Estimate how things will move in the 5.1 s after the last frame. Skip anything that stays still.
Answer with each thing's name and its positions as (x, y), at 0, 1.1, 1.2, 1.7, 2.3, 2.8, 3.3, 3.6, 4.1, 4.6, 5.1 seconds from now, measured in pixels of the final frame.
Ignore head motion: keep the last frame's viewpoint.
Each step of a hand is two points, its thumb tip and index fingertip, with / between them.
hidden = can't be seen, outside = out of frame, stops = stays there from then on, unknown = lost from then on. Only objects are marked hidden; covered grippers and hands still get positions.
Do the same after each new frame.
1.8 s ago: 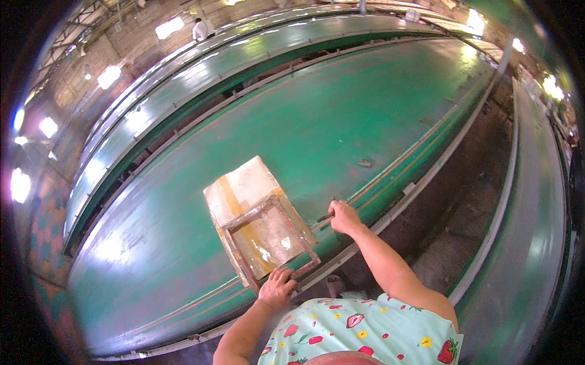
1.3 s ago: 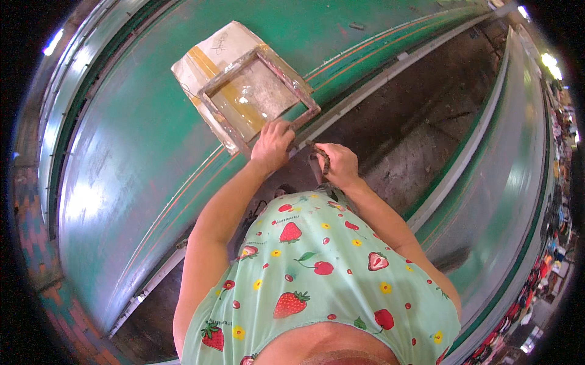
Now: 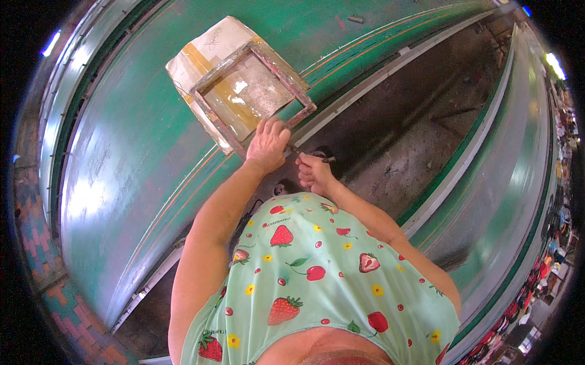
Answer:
wooden screen-printing frame: (253, 96) (252, 97) (253, 98) (252, 98) (252, 100) (251, 99) (250, 102) (250, 101) (251, 101) (250, 102) (286, 65)
taped cardboard sheet: (234, 80) (234, 80) (234, 80) (234, 80) (234, 80) (234, 80) (234, 80) (234, 80) (234, 80) (232, 83) (267, 47)
pliers with worn handles: (308, 156) (301, 160) (301, 160) (305, 163) (309, 168) (300, 156) (303, 146) (301, 150) (316, 139) (340, 139) (387, 90)
left hand: (280, 148)/(284, 135) (283, 146)/(288, 136) (283, 148)/(288, 137) (283, 155)/(286, 143) (243, 143)/(232, 132) (243, 146)/(230, 140) (241, 149)/(232, 146) (241, 149)/(232, 146) (242, 149)/(231, 143) (235, 150)/(228, 146) (272, 104)/(262, 102)
right hand: (301, 154)/(297, 162) (299, 161)/(303, 155) (299, 162)/(303, 156) (299, 163)/(300, 166) (308, 169)/(307, 165) (295, 156)/(302, 158) (296, 151)/(303, 157) (297, 145)/(304, 155) (300, 144)/(305, 154) (330, 142)/(331, 148) (373, 89)/(370, 93)

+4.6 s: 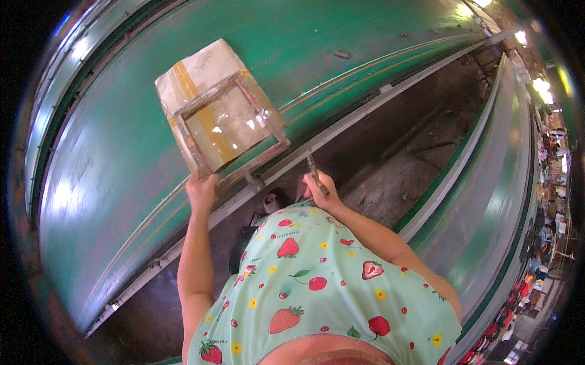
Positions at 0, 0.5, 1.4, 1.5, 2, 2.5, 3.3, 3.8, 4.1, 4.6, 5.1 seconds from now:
wooden screen-printing frame: (231, 129) (270, 93) (306, 84) (303, 84) (306, 84) (315, 77) (311, 78) (317, 76) (313, 78) stops
taped cardboard sheet: (216, 106) (258, 70) (288, 62) (287, 62) (287, 63) (294, 56) (293, 63) stops
pliers with worn handles: (315, 173) (365, 128) (368, 60) stops
small metal stop clamp: (341, 55) (341, 55) (337, 62) (334, 64) (331, 65) (341, 54) (350, 107) (345, 109) (349, 118) hidden hidden
left hand: (212, 176)/(206, 170) (251, 133)/(242, 130) (300, 122)/(279, 113) (299, 121)/(279, 113) (303, 121)/(279, 112) (314, 112)/(290, 102) (305, 112)/(286, 103) (325, 124)/(330, 103) (337, 117)/(346, 106) (332, 116)/(335, 109) (329, 122)/(333, 115)
right hand: (306, 175)/(306, 181) (353, 123)/(350, 127) (336, 68)/(333, 60) (335, 69)/(328, 60) (334, 68)/(328, 63) (342, 58)/(343, 54) (347, 113)/(345, 106) (346, 118)/(345, 107) (345, 125)/(346, 121) (337, 123)/(340, 124) (366, 78)/(366, 74)

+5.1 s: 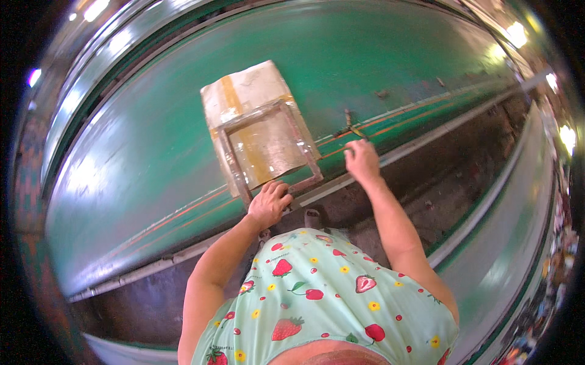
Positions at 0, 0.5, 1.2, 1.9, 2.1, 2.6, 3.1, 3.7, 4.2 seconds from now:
pliers with worn handles: (349, 128) (339, 138) (293, 227) (295, 228) (300, 226) (303, 219) (295, 224) (300, 225) (312, 217)
right hand: (346, 152)/(348, 145) (345, 140)/(341, 129) (299, 225)/(301, 219) (295, 224)/(300, 224) (296, 223)/(297, 228) (303, 215)/(301, 221) (297, 220)/(300, 216) (296, 220)/(295, 230) (307, 223)/(312, 219)

